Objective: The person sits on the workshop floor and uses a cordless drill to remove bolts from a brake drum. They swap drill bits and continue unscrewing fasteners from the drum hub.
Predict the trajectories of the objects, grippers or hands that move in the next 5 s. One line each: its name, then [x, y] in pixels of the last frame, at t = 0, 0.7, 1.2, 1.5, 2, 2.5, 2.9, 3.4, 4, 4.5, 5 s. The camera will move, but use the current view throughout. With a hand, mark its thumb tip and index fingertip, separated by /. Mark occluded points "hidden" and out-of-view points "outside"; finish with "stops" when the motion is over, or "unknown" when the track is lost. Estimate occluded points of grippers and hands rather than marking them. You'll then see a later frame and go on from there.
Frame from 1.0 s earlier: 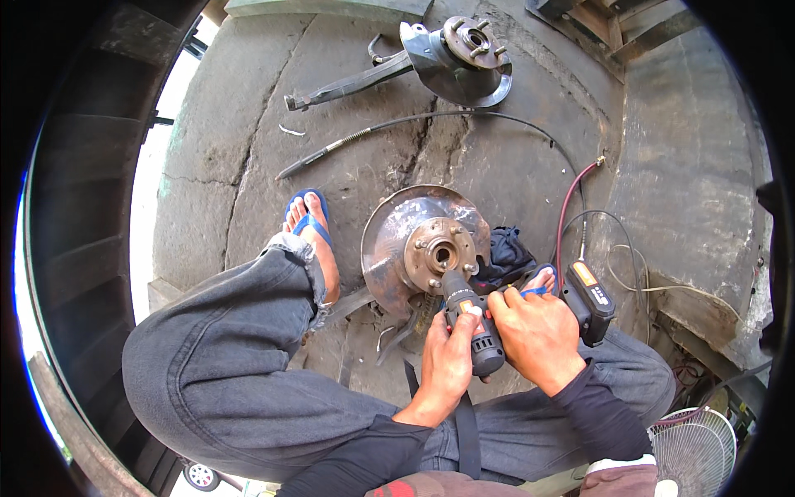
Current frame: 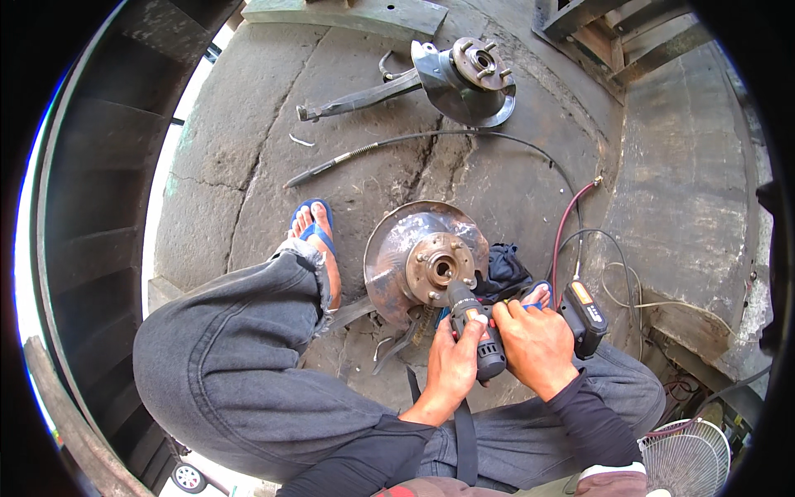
black and red cordless drill: [486, 338] [492, 339] [529, 298] [509, 375] [463, 424] [475, 415] [494, 476] outside outside outside outside
small wire brush drill bit: hidden hidden [490, 222] [463, 306] [338, 467] [403, 409] outside outside outside outside outside
left hand: [480, 319]/[474, 320] [488, 322]/[474, 320] [439, 257]/[466, 244] [435, 342]/[496, 278] outside/[434, 428] [500, 462]/[478, 431] outside/[484, 496] outside outside/[461, 470] outside/[512, 482] outside
right hand: [505, 331]/[506, 322] [511, 335]/[509, 321] [515, 332]/[532, 299] [467, 415]/[457, 401] [408, 447]/[407, 416] [414, 426]/[416, 411] [441, 478]/[461, 453] outside outside/[489, 493] outside/[510, 496] outside

